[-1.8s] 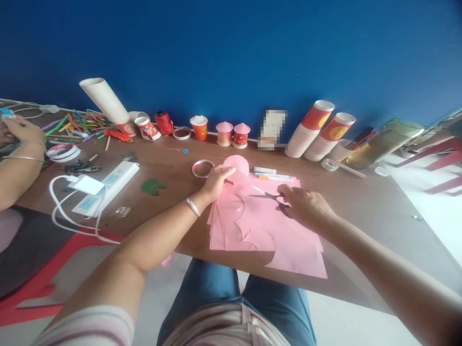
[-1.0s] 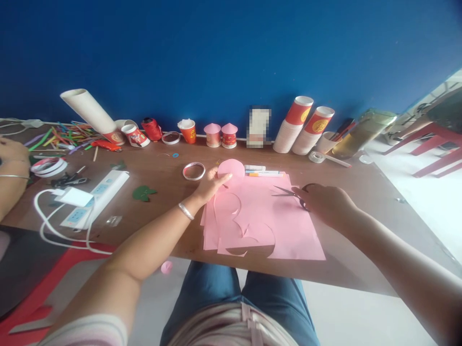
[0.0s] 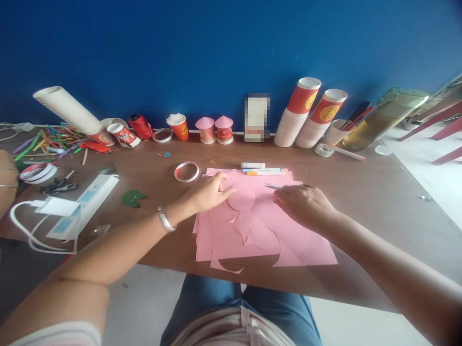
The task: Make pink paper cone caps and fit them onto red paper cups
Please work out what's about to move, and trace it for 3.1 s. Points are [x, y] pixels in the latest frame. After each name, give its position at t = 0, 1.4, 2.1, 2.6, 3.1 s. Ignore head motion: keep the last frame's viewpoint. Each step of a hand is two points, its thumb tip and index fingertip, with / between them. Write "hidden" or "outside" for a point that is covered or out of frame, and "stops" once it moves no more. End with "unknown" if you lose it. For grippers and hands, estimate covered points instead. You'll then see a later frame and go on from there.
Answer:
black-handled scissors: [283, 189] [298, 191] stops
white glue stick: [254, 165] [254, 165] [250, 165] [252, 156] [250, 162]
translucent glue stick cap: [245, 165] [245, 165] [242, 165] [243, 156] [240, 160]
left hand: [236, 191]/[229, 184] [240, 165]/[245, 157] [242, 166]/[246, 160] [242, 159]/[242, 154] [243, 162]/[241, 160]
right hand: [278, 198]/[280, 199] [256, 179]/[253, 183] [254, 166]/[252, 164] [256, 159]/[255, 156] [254, 166]/[252, 163]

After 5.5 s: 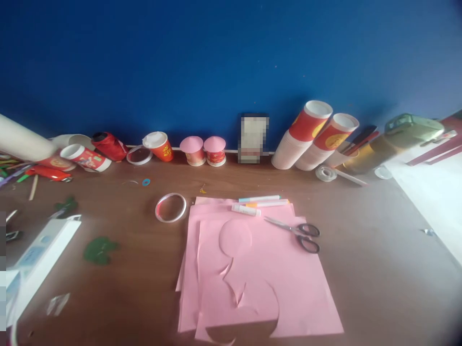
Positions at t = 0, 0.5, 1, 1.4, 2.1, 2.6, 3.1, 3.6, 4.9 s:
white glue stick: [248, 210] [248, 210] [248, 210] [243, 205] [252, 207] [260, 219] [245, 234] [245, 236] [244, 239]
translucent glue stick cap: [236, 208] [236, 208] [236, 208] [233, 203] [234, 206] [214, 206] hidden hidden hidden

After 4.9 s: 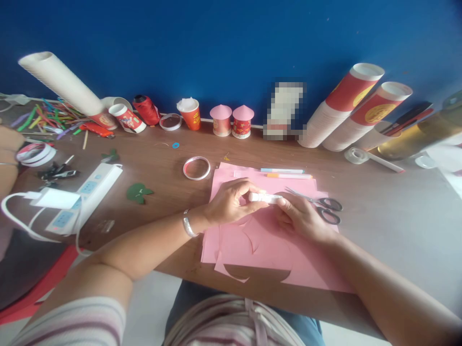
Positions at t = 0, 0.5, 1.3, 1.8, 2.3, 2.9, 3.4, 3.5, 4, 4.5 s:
white glue stick: [264, 198] [308, 175] [267, 189] [265, 190] [265, 190] [271, 188] [277, 187] [289, 182] [283, 177] [272, 180]
left hand: [268, 205]/[260, 196] [255, 198]/[255, 202] [246, 200]/[251, 201] [246, 200]/[250, 202] [246, 200]/[248, 203] [246, 199]/[250, 201] [247, 199]/[250, 201] [247, 200]/[250, 202] [249, 199]/[249, 186] [270, 184]/[270, 180]
right hand: [277, 197]/[283, 217] [307, 175]/[307, 172] [266, 192]/[262, 189] [265, 193]/[260, 190] [263, 193]/[260, 191] [269, 190]/[266, 190] [277, 188]/[274, 189] [284, 183]/[282, 182] [291, 173]/[287, 172] [290, 175]/[279, 188]

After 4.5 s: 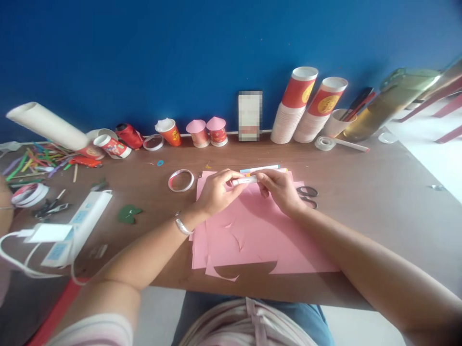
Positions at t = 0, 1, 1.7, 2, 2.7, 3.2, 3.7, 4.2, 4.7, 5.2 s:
white glue stick: [245, 180] [226, 182] [249, 165] [241, 173] [240, 177] [268, 158] [265, 163] stops
translucent glue stick cap: hidden hidden [216, 177] [226, 173] [235, 178] [261, 157] [257, 163] stops
left hand: [245, 184]/[245, 179] [241, 185]/[240, 180] [219, 181]/[220, 179] [227, 177]/[228, 176] [236, 182]/[236, 179] [234, 197]/[236, 183] [235, 207]/[237, 189] [234, 202]/[237, 188] [233, 197]/[237, 177] [231, 195]/[233, 180]
right hand: [257, 172]/[254, 186] [249, 184]/[251, 179] [265, 165]/[268, 165] [260, 170]/[260, 172] [254, 176]/[253, 176] [279, 161]/[279, 157] [281, 168]/[272, 162] [270, 168]/[269, 159] [258, 176]/[259, 171] [245, 198]/[247, 186]

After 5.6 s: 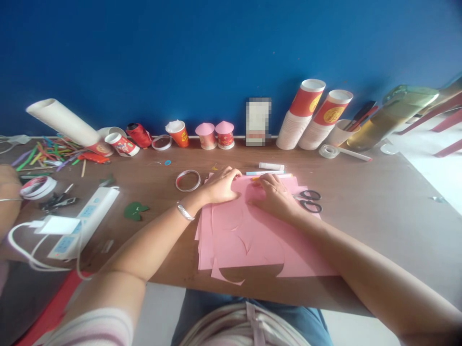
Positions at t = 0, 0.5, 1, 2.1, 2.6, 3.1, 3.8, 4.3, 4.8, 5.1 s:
pink paper circle (cone cap): [245, 196] [245, 193] [245, 180] [250, 187] [252, 186] [254, 189] [252, 192] [252, 192] stops
left hand: [238, 194]/[240, 180] [238, 191]/[239, 184] [240, 171]/[235, 173] [249, 181]/[241, 186] [250, 181]/[241, 186] [253, 190]/[249, 181] [254, 191]/[251, 182] [253, 190]/[251, 182] [253, 195]/[251, 182] [251, 196]/[249, 181]
right hand: [251, 199]/[250, 187] [253, 197]/[249, 184] [253, 185]/[256, 187] [255, 184]/[261, 190] [256, 185]/[260, 180] [257, 183]/[261, 172] [253, 188]/[257, 176] [253, 187]/[256, 177] [255, 185]/[254, 178] [254, 182]/[253, 190]

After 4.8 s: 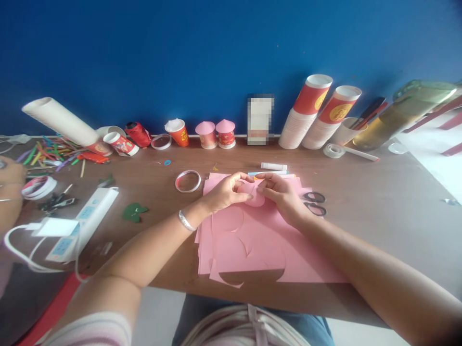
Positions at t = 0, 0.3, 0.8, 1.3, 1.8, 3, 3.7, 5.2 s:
pink paper circle (cone cap): [253, 194] [252, 194] [253, 196] [252, 192] [249, 192] [248, 191] [247, 189] [245, 186]
left hand: [255, 198]/[253, 184] [252, 198]/[250, 182] [252, 202]/[253, 183] [251, 186]/[251, 180] [246, 182]/[247, 176] [245, 179]/[245, 176] [242, 176]/[243, 174] [237, 171]/[237, 170]
right hand: [256, 188]/[256, 180] [256, 184]/[255, 192] [259, 179]/[260, 199] [254, 187]/[265, 200] [260, 182]/[260, 196] stops

